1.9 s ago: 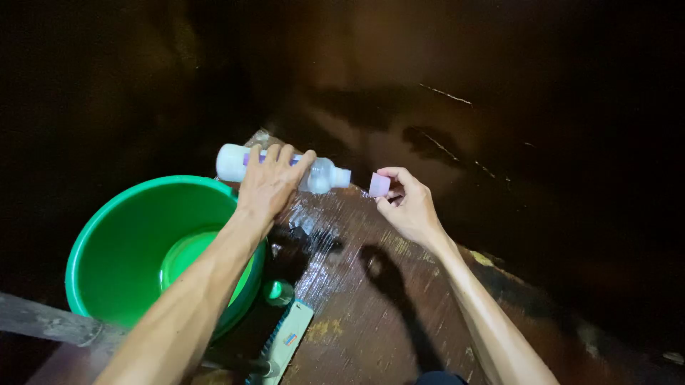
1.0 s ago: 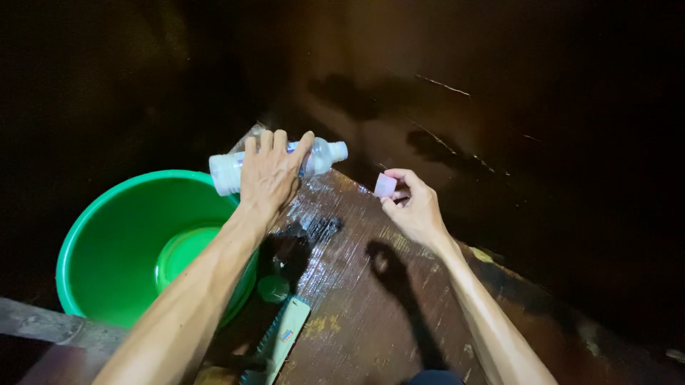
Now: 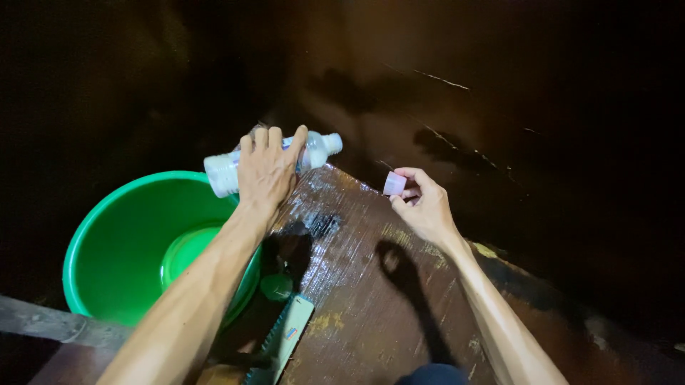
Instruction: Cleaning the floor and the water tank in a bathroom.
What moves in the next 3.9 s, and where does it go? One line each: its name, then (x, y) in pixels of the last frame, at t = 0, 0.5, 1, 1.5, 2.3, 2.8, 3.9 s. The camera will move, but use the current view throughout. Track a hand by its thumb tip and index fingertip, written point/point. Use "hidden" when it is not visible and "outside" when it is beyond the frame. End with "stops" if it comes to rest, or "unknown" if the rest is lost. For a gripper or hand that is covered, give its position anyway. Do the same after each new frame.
clear plastic cleaner bottle: (273, 161) (327, 163) (371, 175) (368, 189) (331, 182) (344, 187) (433, 221)
pink bottle cap: (395, 184) (418, 183) (458, 188) (446, 182) (386, 181) (376, 179) (465, 213)
left hand: (289, 160)/(302, 127) (332, 160)/(355, 129) (376, 177)/(407, 151) (371, 214)/(391, 163) (334, 209)/(357, 156) (342, 213)/(355, 165) (429, 248)/(439, 195)
right hand: (394, 200)/(397, 173) (417, 198)/(421, 171) (453, 204)/(461, 178) (442, 200)/(443, 169) (380, 179)/(383, 176) (363, 188)/(375, 166) (432, 227)/(449, 197)

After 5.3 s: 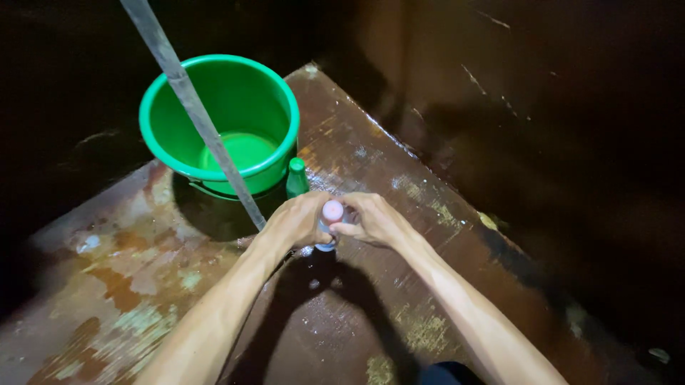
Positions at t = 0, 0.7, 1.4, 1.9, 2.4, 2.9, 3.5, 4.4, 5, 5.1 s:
clear plastic cleaner bottle: (327, 227) (320, 252) (320, 228) stops
pink bottle cap: (333, 211) (321, 243) (322, 215) stops
left hand: (328, 237)/(332, 205) (311, 260)/(322, 235) (298, 232)/(310, 211) (306, 190)/(319, 154) (385, 80)/(406, 18) outside outside outside outside outside
right hand: (332, 231)/(334, 202) (332, 254)/(325, 236) (345, 247)/(339, 214) (368, 202)/(371, 163) (544, 108)/(576, 33) outside outside outside outside outside

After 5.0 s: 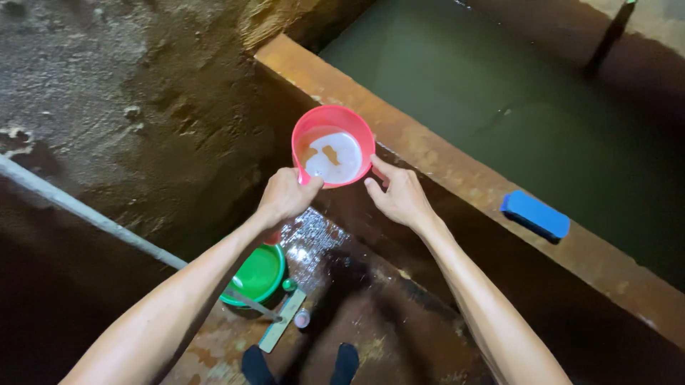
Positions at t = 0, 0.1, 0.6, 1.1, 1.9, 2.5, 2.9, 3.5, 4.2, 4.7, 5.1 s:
pink water dipper: (333, 147) (317, 156) (276, 171) (266, 167) (346, 160) (530, 209) (604, 231) (591, 225) (615, 201) stops
left hand: (318, 179)/(311, 186) (304, 186)/(298, 187) (271, 195)/(260, 196) (263, 192)/(255, 191) (332, 185)/(319, 205) (529, 242)/(506, 259) (627, 259)/(607, 274) (617, 248)/(591, 264) (523, 221)/(518, 197) (410, 192)/(409, 168) (359, 183)/(359, 176)
right hand: (368, 182)/(375, 153) (351, 194)/(352, 166) (300, 215)/(298, 191) (293, 212)/(287, 186) (370, 208)/(385, 168) (590, 285)/(619, 247) (681, 304)/outside (651, 306)/(684, 259) (625, 267)/(639, 230) (476, 209)/(481, 178) (390, 212)/(393, 187)

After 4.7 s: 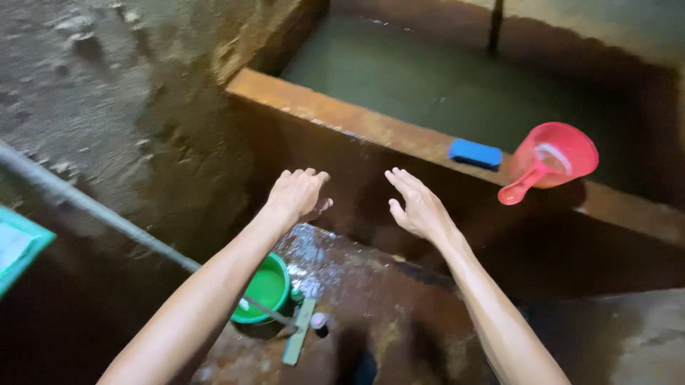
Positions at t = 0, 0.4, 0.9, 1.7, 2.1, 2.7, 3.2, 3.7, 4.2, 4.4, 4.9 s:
long-handled floor brush: (134, 233) (134, 233) (199, 207) (218, 205) (252, 184) (261, 182) (240, 226) (222, 259) (240, 288) (255, 290) (301, 299)
left hand: (328, 203)/(322, 180) (284, 205)/(283, 198) (236, 227)/(234, 227) (248, 225)/(243, 229) (279, 209)/(273, 215) (279, 204)/(276, 208) (258, 236)/(257, 241) (244, 265)/(243, 268) (242, 301)/(242, 301) (256, 310)/(259, 306) (308, 311)/(311, 303)
right hand: (393, 203)/(390, 172) (322, 225)/(319, 200) (268, 257)/(265, 239) (261, 255)/(252, 246) (291, 243)/(278, 226) (294, 237)/(287, 211) (278, 248)/(278, 238) (262, 258)/(244, 260) (252, 289)/(261, 279) (267, 292)/(273, 279) (308, 294)/(305, 292)

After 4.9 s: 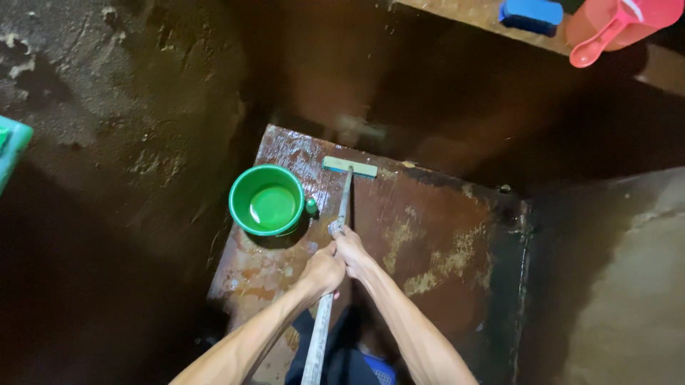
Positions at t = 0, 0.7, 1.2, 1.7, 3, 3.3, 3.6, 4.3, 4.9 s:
long-handled floor brush: (335, 248) (320, 258) (302, 257) (279, 249) (228, 277) (238, 266) (233, 265) (232, 271) (253, 271)
left hand: (341, 253)/(342, 242) (320, 271)/(321, 255) (304, 266)/(303, 250) (276, 263)/(279, 243) (216, 299)/(227, 277) (229, 280)/(243, 274) (223, 281)/(235, 278) (224, 283)/(228, 266) (247, 283)/(257, 284)
right hand: (333, 230)/(330, 228) (318, 243)/(322, 235) (301, 239)/(300, 235) (279, 232)/(277, 231) (229, 262)/(231, 258) (243, 251)/(242, 240) (235, 251)/(238, 243) (236, 252)/(234, 250) (257, 251)/(260, 244)

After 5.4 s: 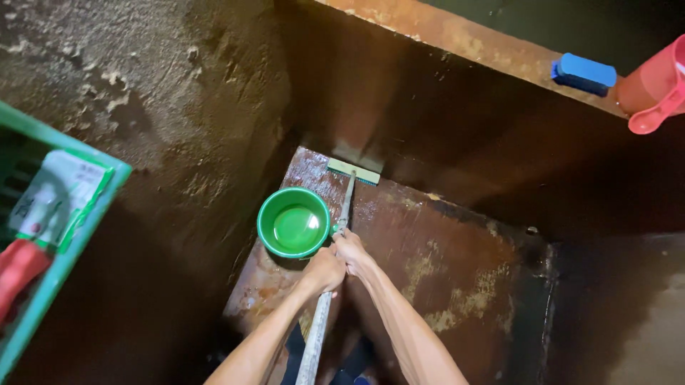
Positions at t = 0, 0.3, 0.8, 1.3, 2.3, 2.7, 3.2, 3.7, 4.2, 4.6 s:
long-handled floor brush: (336, 248) (348, 244) (368, 242) (379, 241) (390, 233) (392, 239) (399, 242) (425, 244) (431, 235) (393, 226)
left hand: (342, 257)/(343, 254) (356, 259)/(357, 252) (382, 245)/(381, 248) (392, 252)/(388, 252) (400, 241)/(400, 235) (399, 251)/(396, 245) (408, 256)/(402, 253) (434, 251)/(428, 247) (443, 244)/(438, 228) (396, 233)/(397, 228)
right hand: (334, 235)/(332, 232) (345, 234)/(342, 230) (365, 231)/(361, 229) (375, 233)/(371, 232) (389, 223)/(395, 222) (391, 231)/(389, 229) (400, 234)/(401, 235) (422, 236)/(423, 237) (430, 228)/(436, 228) (389, 219)/(387, 220)

